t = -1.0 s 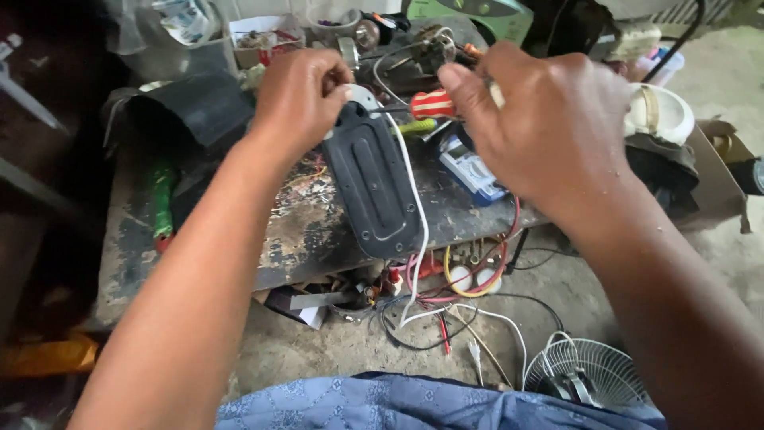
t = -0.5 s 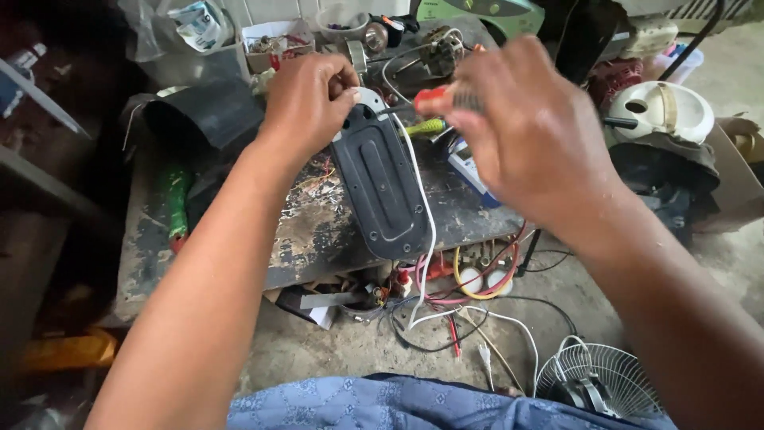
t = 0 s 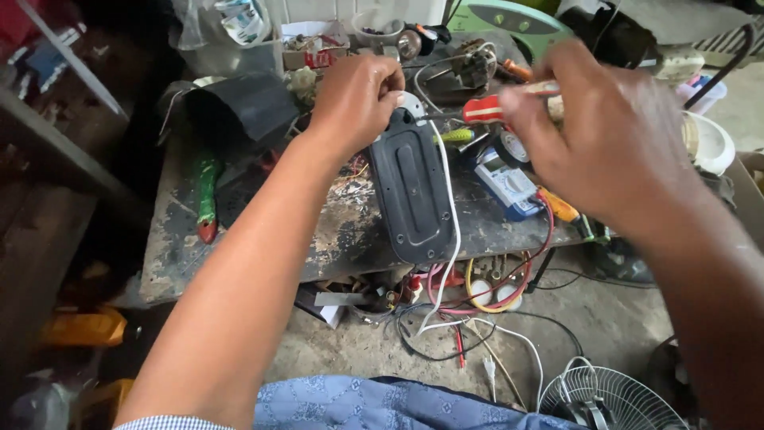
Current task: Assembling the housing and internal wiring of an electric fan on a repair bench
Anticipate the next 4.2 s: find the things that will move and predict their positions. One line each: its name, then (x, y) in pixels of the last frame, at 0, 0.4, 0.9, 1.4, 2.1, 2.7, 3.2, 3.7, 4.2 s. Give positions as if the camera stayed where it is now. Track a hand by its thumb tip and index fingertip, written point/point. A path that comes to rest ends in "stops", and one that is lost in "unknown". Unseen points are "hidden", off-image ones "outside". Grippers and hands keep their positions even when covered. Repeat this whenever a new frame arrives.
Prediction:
red and white handled screwdriver: (492, 109) (481, 101) (492, 103) (483, 102) (484, 100) (480, 102) (491, 105) (478, 100) (481, 105)
right hand: (508, 91)/(541, 88) (512, 113)/(529, 65) (521, 62)/(578, 103) (506, 115)/(513, 79) (513, 108)/(522, 71) (510, 111)/(520, 68) (511, 66)/(574, 106) (505, 112)/(509, 74) (499, 82)/(560, 94)

